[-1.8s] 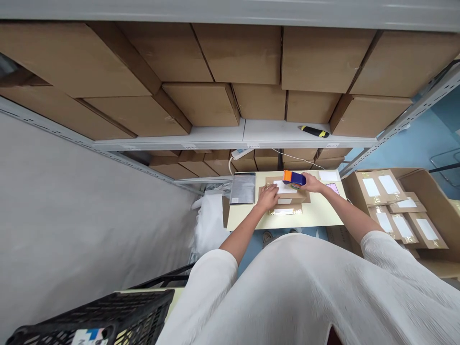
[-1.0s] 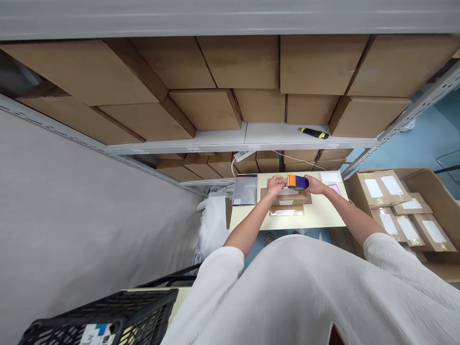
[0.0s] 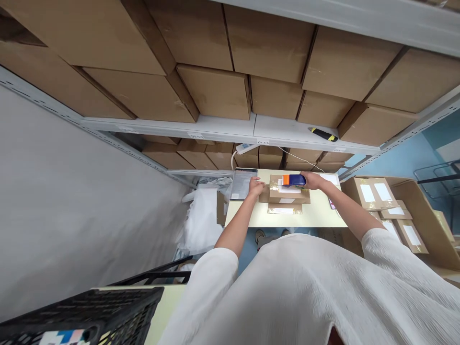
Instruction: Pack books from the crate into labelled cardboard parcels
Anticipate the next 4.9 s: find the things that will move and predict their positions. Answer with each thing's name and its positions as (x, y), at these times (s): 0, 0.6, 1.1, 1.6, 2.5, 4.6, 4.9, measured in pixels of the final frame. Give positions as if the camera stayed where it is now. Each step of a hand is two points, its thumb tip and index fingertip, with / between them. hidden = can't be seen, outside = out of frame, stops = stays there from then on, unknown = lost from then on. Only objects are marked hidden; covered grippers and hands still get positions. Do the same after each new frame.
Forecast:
orange and blue tape dispenser: (293, 180) (282, 179) (285, 180) (296, 180) (350, 182) hidden (328, 197)
left hand: (267, 184)/(260, 178) (270, 188)/(264, 183) (270, 188)/(269, 181) (280, 194)/(278, 178) (275, 194)/(276, 178) (276, 194)/(279, 181) (276, 195)/(280, 182)
right hand: (299, 187)/(300, 181) (299, 187)/(298, 181) (298, 187)/(297, 180) (302, 188)/(299, 182) (335, 194)/(337, 187) unknown

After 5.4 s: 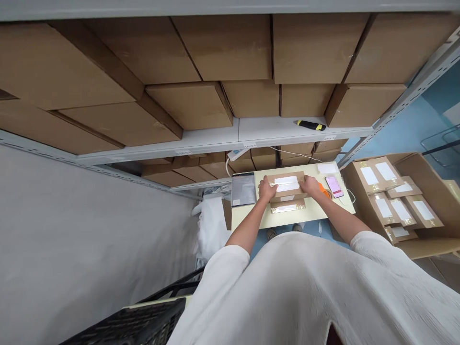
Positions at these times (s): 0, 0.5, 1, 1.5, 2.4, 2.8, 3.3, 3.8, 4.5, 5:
left hand: (276, 184)/(266, 175) (268, 179)/(265, 169) (271, 190)/(264, 183) (273, 189)/(263, 177) (261, 183)/(251, 176) (274, 192)/(275, 192) (272, 199)/(271, 200) (272, 204)/(270, 192) (239, 196)/(233, 193) unknown
right hand: (300, 181)/(303, 181) (302, 175)/(305, 172) (300, 189)/(305, 179) (299, 186)/(302, 174) (311, 184)/(309, 177) (307, 183)/(302, 183) (296, 188)/(294, 178) (293, 203)/(288, 178) stops

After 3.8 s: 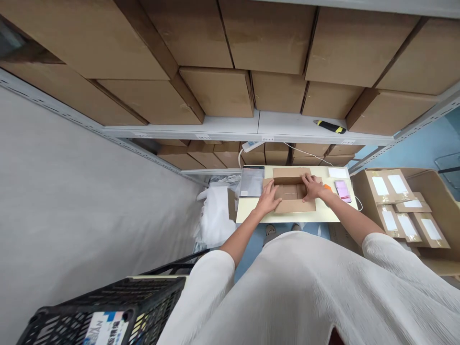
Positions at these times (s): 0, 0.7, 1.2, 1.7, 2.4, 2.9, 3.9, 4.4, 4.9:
grey wrapped book: (252, 182) (251, 181) (251, 181) (251, 180) (295, 166) (299, 183) (298, 187) stops
left hand: (280, 199)/(280, 187) (248, 188)/(241, 184) unknown
right hand: (301, 202)/(298, 176) (303, 202)/(301, 176) (302, 202)/(301, 175) (304, 202)/(300, 175) (302, 201)/(303, 174) (308, 201)/(313, 180) (310, 183)/(305, 178) (306, 179)/(308, 165) (307, 173)/(306, 176)

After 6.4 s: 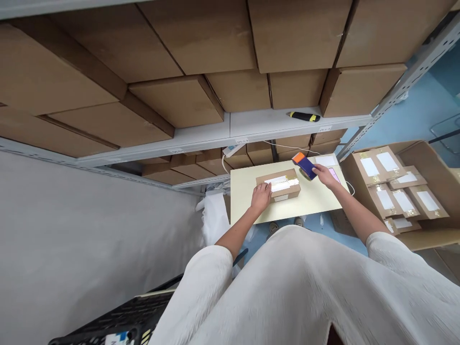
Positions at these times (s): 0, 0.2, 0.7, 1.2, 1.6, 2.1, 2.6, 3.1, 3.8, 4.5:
orange and blue tape dispenser: (305, 166) (284, 171) (284, 175) (286, 176) (281, 179) (278, 179) (278, 179) (279, 180) (289, 177) (317, 175)
left hand: (270, 192)/(272, 184) (270, 192)/(272, 184) (268, 192)/(272, 185) (274, 175)/(270, 173) (269, 181)/(260, 176) (248, 187)/(238, 184) (256, 190)/(249, 187) unknown
right hand: (310, 168)/(308, 168) (293, 170)/(290, 170) (288, 183)/(290, 175) (292, 185)/(291, 177) (292, 185)/(289, 178) (290, 185)/(286, 177) (291, 184)/(287, 176) (292, 186)/(287, 178) (302, 181)/(298, 175) (329, 180)/(323, 175)

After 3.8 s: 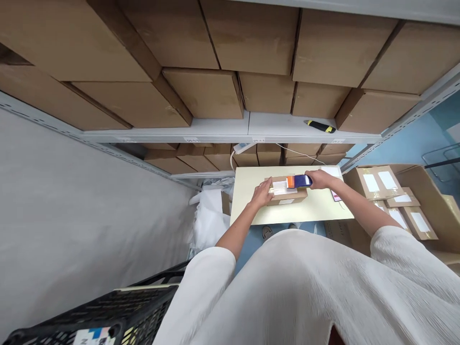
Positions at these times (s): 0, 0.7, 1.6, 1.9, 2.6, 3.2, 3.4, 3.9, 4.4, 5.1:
orange and blue tape dispenser: (299, 181) (323, 184) (310, 186) (318, 162) (289, 124) stops
left hand: (273, 195)/(272, 177) (271, 196)/(273, 180) (272, 196)/(276, 183) (272, 196)/(276, 185) (272, 198)/(276, 190) (278, 200)/(278, 187) (278, 201)/(276, 186) (290, 192)/(290, 184) (322, 187)/(322, 182) (323, 180)/(320, 175)
right hand: (311, 187)/(306, 181) (334, 190)/(328, 184) (314, 194)/(313, 183) (316, 170)/(325, 165) (295, 129)/(295, 120) (283, 200)/(283, 186) (286, 200)/(287, 184) (304, 193)/(306, 180) (331, 187)/(328, 176) (327, 185)/(325, 175)

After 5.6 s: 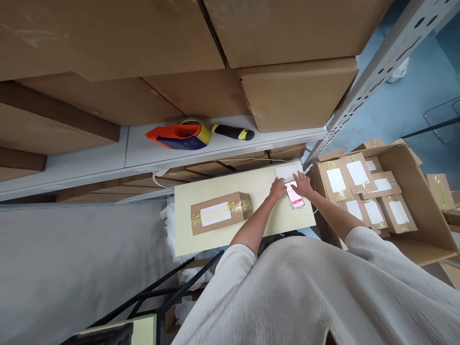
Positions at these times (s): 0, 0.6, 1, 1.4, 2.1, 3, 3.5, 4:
left hand: (286, 188)/(284, 180) (289, 181)/(290, 172) (288, 180)/(289, 171) (289, 180)/(287, 173) (287, 181)/(285, 176) (286, 181)/(282, 177) (286, 181)/(283, 177) (279, 180)/(278, 176)

